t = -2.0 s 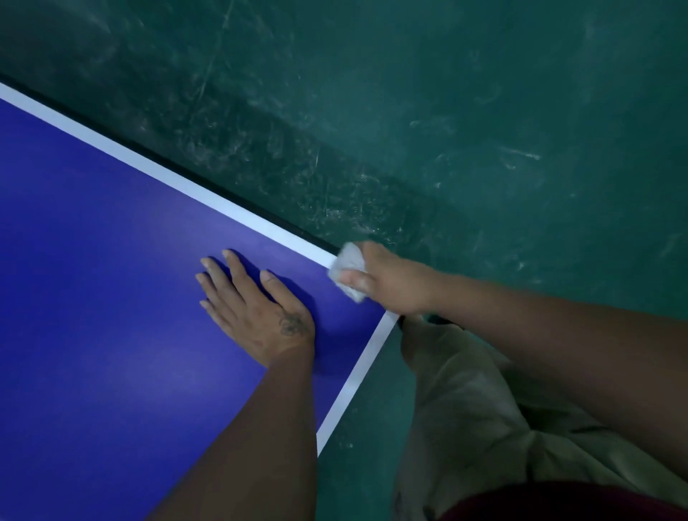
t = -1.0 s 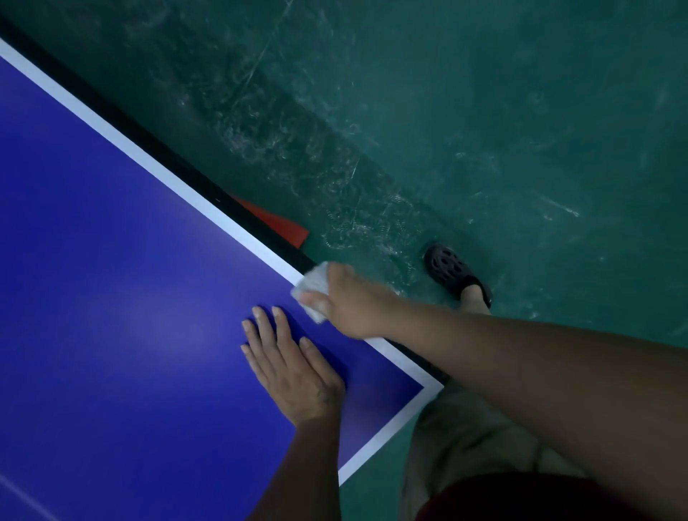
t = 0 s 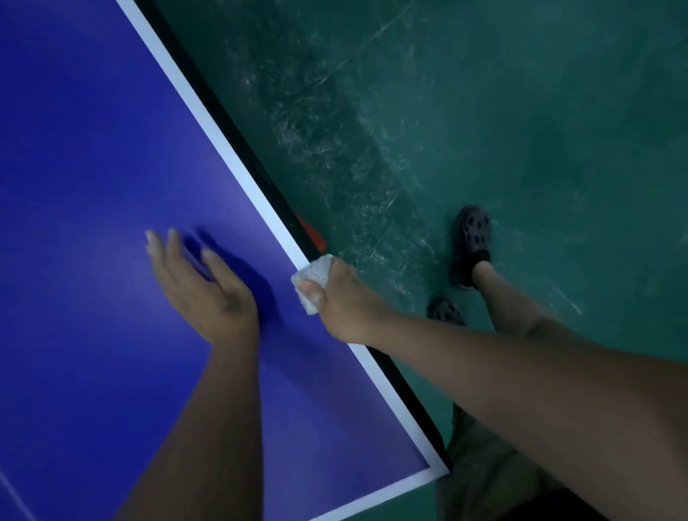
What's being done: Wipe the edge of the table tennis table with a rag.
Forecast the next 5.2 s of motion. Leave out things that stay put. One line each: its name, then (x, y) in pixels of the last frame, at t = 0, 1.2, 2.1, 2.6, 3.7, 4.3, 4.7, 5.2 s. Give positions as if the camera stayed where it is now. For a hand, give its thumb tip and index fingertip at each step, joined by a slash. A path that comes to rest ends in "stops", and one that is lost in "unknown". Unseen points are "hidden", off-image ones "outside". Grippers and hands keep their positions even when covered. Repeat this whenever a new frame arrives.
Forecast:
light gray rag: (312, 281) (222, 142) outside outside outside outside outside outside
left hand: (200, 254)/(172, 237) (173, 187)/(138, 180) (149, 166)/(120, 161) outside outside outside outside outside
right hand: (301, 280)/(326, 275) (197, 130)/(232, 145) outside/(142, 12) outside outside outside outside outside

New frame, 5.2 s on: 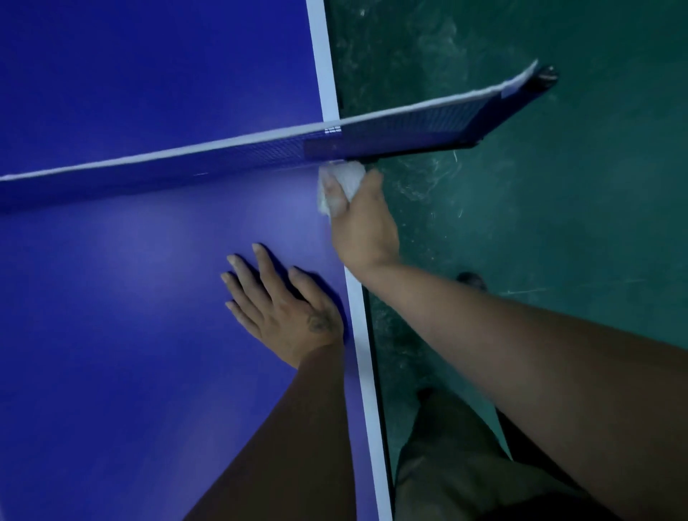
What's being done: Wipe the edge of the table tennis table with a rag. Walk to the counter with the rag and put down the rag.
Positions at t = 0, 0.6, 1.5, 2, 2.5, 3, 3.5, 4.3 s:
light gray rag: (341, 184) (347, 245) (418, 263) (442, 276) (669, 296) outside outside outside
left hand: (284, 275)/(250, 255) (286, 273)/(251, 253) (306, 294)/(269, 268) (346, 362)/(293, 318) (519, 485)/(393, 450) outside outside outside
right hand: (327, 171)/(349, 184) (335, 243)/(357, 228) (401, 284)/(413, 244) (427, 318)/(406, 255) outside/(533, 294) outside outside outside

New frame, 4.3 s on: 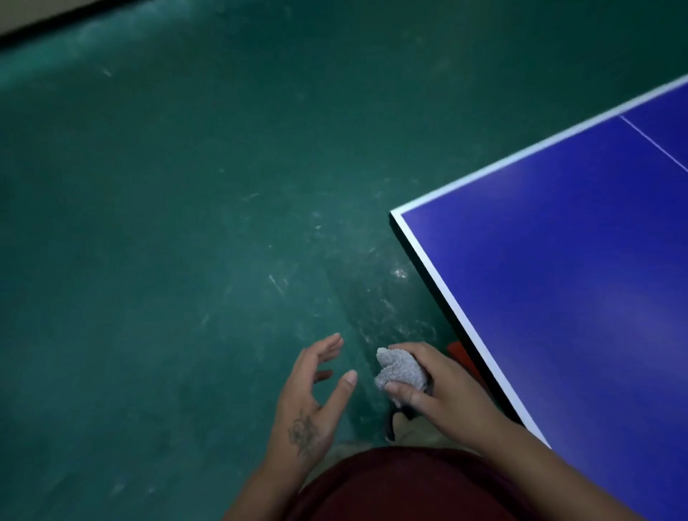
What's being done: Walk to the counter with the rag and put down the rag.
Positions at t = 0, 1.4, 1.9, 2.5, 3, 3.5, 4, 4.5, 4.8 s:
light gray rag: (401, 371) (203, 50) outside outside outside outside outside outside outside
left hand: (350, 373)/(339, 336) (149, 78)/(143, 71) (126, 0)/outside outside outside outside outside outside outside
right hand: (387, 385)/(388, 351) (195, 55)/(200, 46) outside outside outside outside outside outside outside

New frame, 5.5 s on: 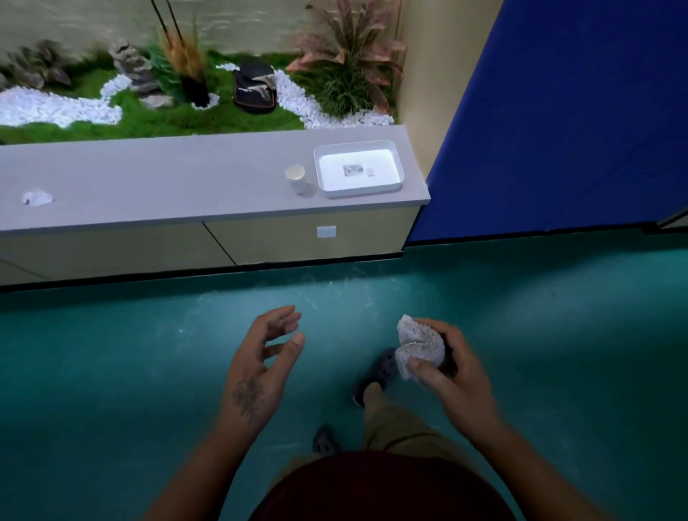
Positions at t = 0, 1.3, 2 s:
light gray rag: (419, 347) (343, 95) (355, 84)
left hand: (296, 336)/(293, 312) (276, 81)/(275, 80) (285, 62)/(285, 65)
right hand: (409, 360)/(416, 327) (338, 97)/(343, 88) (346, 85)/(355, 77)

